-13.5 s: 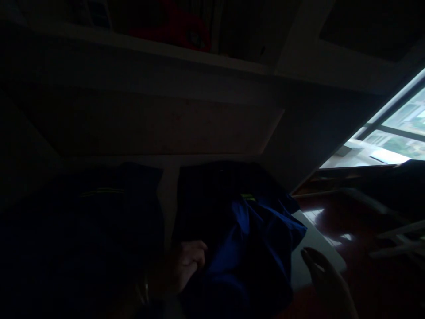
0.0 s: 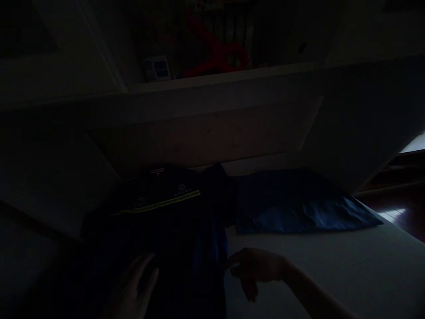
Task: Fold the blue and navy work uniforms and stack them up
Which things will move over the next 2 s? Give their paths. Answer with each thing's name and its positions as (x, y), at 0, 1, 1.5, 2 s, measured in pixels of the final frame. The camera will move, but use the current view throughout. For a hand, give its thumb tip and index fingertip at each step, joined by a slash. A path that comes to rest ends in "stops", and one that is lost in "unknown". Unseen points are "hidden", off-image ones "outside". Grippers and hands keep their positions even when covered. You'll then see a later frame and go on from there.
blue work shirt with yellow stripe: (296, 204) (297, 198) (294, 194) (322, 243)
right hand: (229, 274)/(221, 274) (258, 175)/(255, 174) (310, 208)/(305, 217) (336, 214)/(343, 208)

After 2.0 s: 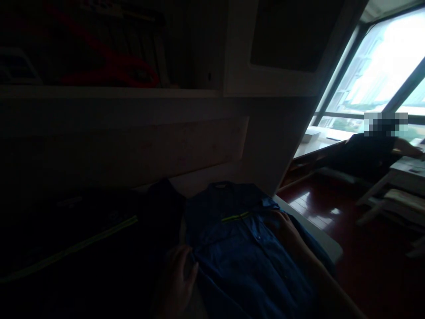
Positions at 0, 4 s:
blue work shirt with yellow stripe: (246, 253) (83, 294)
right hand: (261, 216)/(267, 208) (167, 282)/(164, 289)

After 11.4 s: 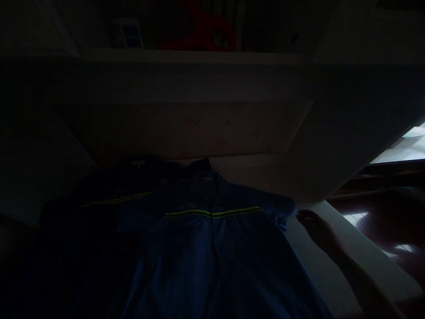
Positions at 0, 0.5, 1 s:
blue work shirt with yellow stripe: (212, 253) (217, 241) (217, 245)

